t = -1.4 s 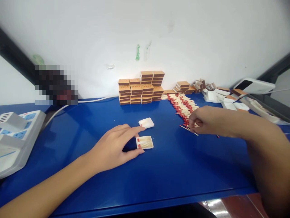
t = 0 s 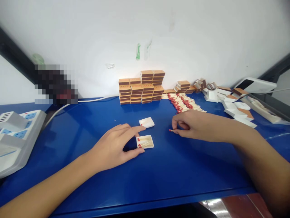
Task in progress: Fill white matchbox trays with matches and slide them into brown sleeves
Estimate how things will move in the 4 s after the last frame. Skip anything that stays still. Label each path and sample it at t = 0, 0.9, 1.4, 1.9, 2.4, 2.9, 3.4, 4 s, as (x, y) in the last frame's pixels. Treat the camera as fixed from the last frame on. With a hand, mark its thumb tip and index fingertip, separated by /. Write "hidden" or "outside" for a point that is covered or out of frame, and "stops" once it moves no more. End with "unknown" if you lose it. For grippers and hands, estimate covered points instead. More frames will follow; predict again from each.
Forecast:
small bunch of red-tipped matches: hidden hidden hidden (185, 130) (181, 132) (149, 144) hidden hidden
small bunch of red-tipped matches: hidden hidden hidden hidden hidden hidden (185, 129) (176, 129)
right hand: (176, 133)/(179, 133) (174, 124)/(178, 127) unknown

